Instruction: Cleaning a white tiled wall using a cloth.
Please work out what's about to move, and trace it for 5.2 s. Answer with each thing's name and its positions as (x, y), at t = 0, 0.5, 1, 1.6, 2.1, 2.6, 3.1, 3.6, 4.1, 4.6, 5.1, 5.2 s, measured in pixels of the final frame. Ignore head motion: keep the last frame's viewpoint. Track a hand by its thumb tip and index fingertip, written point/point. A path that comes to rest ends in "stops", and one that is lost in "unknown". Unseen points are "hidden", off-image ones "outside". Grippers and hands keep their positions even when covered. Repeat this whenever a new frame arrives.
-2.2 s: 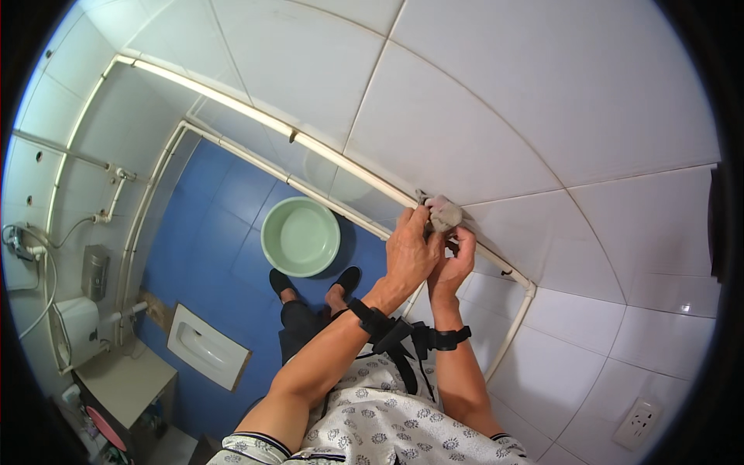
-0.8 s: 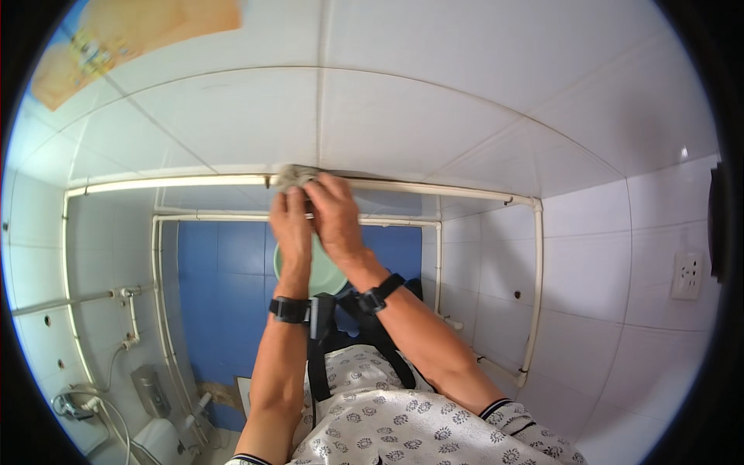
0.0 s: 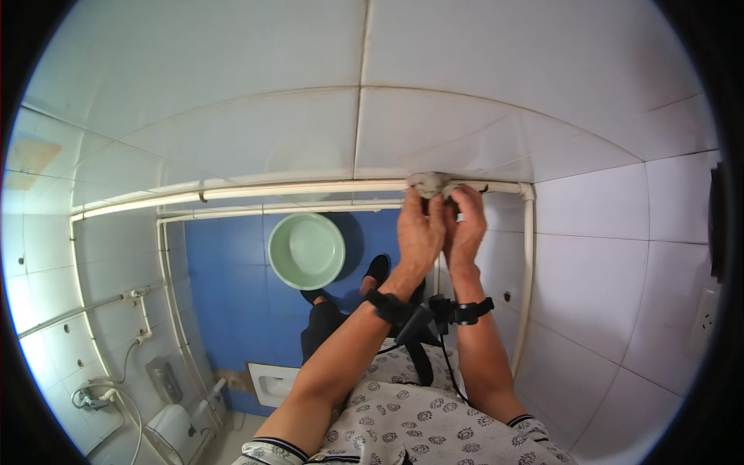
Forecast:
gray cloth with pink patch: (430, 186) (407, 187) (258, 203) (340, 262) (350, 259) (378, 245) (494, 204) (470, 191) (478, 192) (448, 190) (431, 194) (457, 195)
left hand: (438, 196)/(432, 187) (396, 207)/(390, 191) (250, 220)/(255, 210) (329, 281)/(329, 270) (341, 280)/(341, 267) (360, 268)/(366, 250) (440, 239)/(442, 214) (446, 224)/(446, 206) (439, 208)/(438, 195) (423, 215)/(423, 197) (404, 222)/(405, 200) (421, 222)/(423, 199)
right hand: (449, 204)/(453, 190) (402, 200)/(414, 193) (263, 226)/(271, 212) (334, 273)/(343, 266) (344, 271)/(358, 264) (371, 255)/(385, 250) (483, 210)/(494, 209) (469, 193)/(479, 192) (477, 195)/(487, 195) (440, 197)/(453, 195) (418, 197)/(427, 194) (439, 193)/(444, 196)

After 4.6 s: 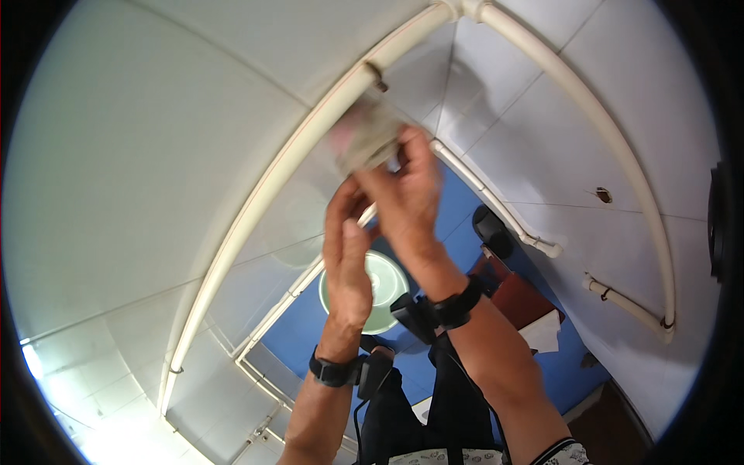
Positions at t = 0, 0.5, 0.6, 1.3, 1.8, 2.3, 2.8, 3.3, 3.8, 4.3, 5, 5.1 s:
gray cloth with pink patch: (365, 136) (343, 168) (373, 132) (270, 269) (258, 282) (233, 319) (237, 306) (254, 296) (286, 270) (297, 259) (297, 257) (316, 248)
left hand: (352, 214)/(351, 178) (338, 250)/(327, 210) (355, 230)/(344, 185) (270, 325)/(262, 287) (264, 302)/(255, 271) (225, 335)/(230, 313) (239, 338)/(230, 311) (241, 333)/(239, 307) (278, 298)/(279, 281) (292, 290)/(289, 273) (290, 292)/(288, 275) (309, 280)/(306, 264)
right hand: (364, 157)/(381, 132) (329, 194)/(343, 172) (340, 160)/(362, 151) (252, 289)/(267, 271) (258, 294)/(268, 266) (223, 330)/(234, 313) (233, 318)/(246, 300) (245, 313)/(254, 293) (282, 281)/(289, 264) (292, 267)/(300, 247) (298, 267)/(302, 249) (315, 255)/(315, 241)

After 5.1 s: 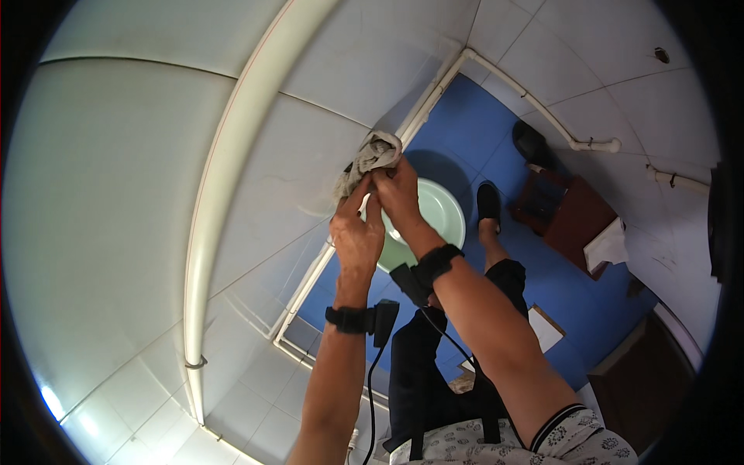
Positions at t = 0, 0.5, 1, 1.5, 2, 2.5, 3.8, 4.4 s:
gray cloth with pink patch: (372, 159) (310, 153) (381, 135) (346, 121) (395, 121) (349, 110) (409, 75) (419, 57)
left hand: (370, 198)/(362, 180) (307, 236)/(297, 200) (373, 178)/(362, 158) (345, 195)/(326, 163) (382, 165)/(370, 148) (346, 185)/(339, 158) (401, 120)/(395, 106) (400, 106)/(387, 86)
right hand: (370, 170)/(367, 153) (302, 173)/(320, 121) (377, 140)/(378, 134) (341, 145)/(352, 108) (385, 135)/(386, 122) (353, 121)/(358, 80) (406, 87)/(408, 69) (412, 72)/(408, 67)

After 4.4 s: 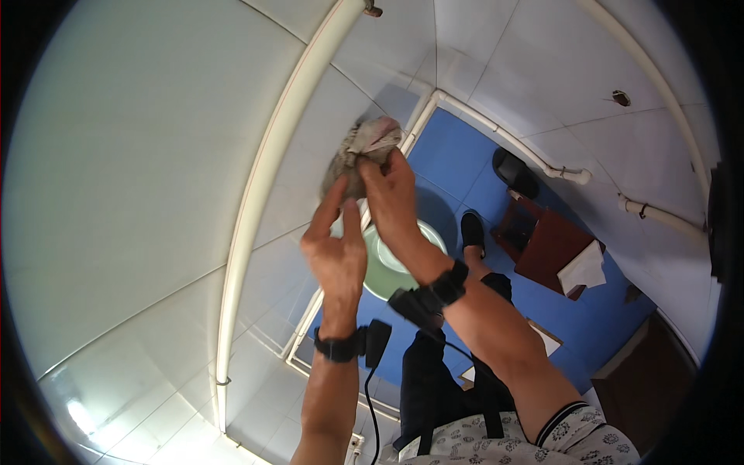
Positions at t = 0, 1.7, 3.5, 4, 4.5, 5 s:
gray cloth with pink patch: (365, 148) (404, 97) (409, 32) outside (438, 67) (403, 55)
left hand: (347, 202)/(338, 182) (392, 140)/(389, 123) (399, 98)/(396, 76) (409, 67)/(403, 36) (435, 103)/(426, 87) (404, 129)/(381, 90)
right hand: (361, 162)/(360, 152) (402, 104)/(407, 102) (409, 47)/(407, 33) (418, 9)/outside (434, 75)/(433, 72) (400, 75)/(401, 57)

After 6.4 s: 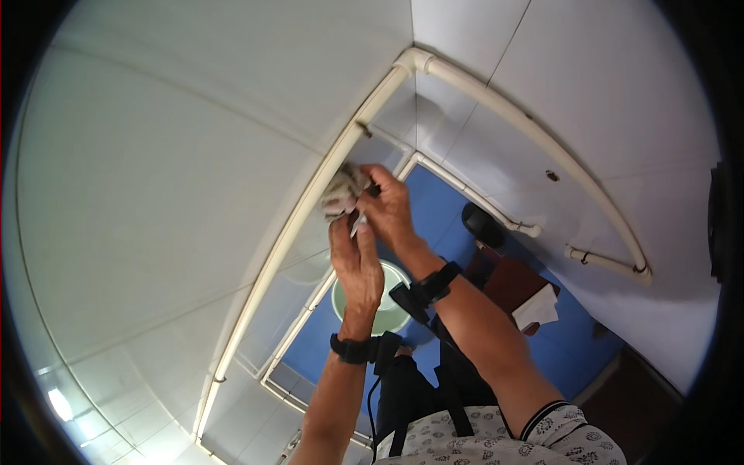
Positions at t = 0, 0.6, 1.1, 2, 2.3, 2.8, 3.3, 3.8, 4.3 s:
gray cloth with pink patch: (346, 191) (412, 112) (276, 315) (364, 176) (420, 106) (359, 193) (279, 321) (356, 219) (424, 125)
left hand: (363, 221)/(357, 205) (412, 151)/(373, 118) (282, 336)/(261, 312) (375, 195)/(358, 181) (419, 137)/(404, 120) (354, 247)/(348, 219) (275, 342)/(272, 326) (353, 238)/(348, 224) (416, 142)/(408, 136)
right hand: (353, 190)/(357, 172) (401, 128)/(407, 107) (270, 324)/(276, 308) (365, 176)/(375, 159) (415, 112)/(420, 102) (350, 206)/(356, 182) (272, 330)/(277, 312) (351, 223)/(351, 211) (417, 134)/(421, 122)

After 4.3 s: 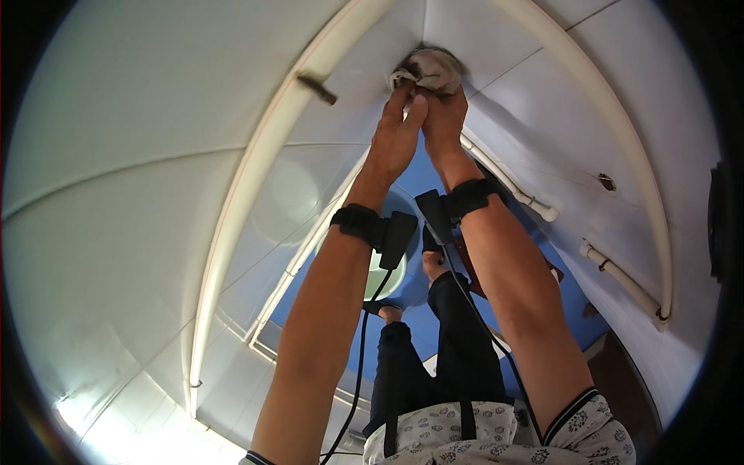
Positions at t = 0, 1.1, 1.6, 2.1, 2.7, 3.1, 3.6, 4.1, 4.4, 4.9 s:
gray cloth with pink patch: (428, 72) (231, 354) (119, 438) hidden hidden hidden hidden hidden hidden hidden
left hand: (416, 97)/(404, 85) (233, 395)/(225, 363) outside/(134, 452) unknown
right hand: (418, 84)/(423, 67) (232, 362)/(221, 337) (148, 446)/(132, 442) unknown

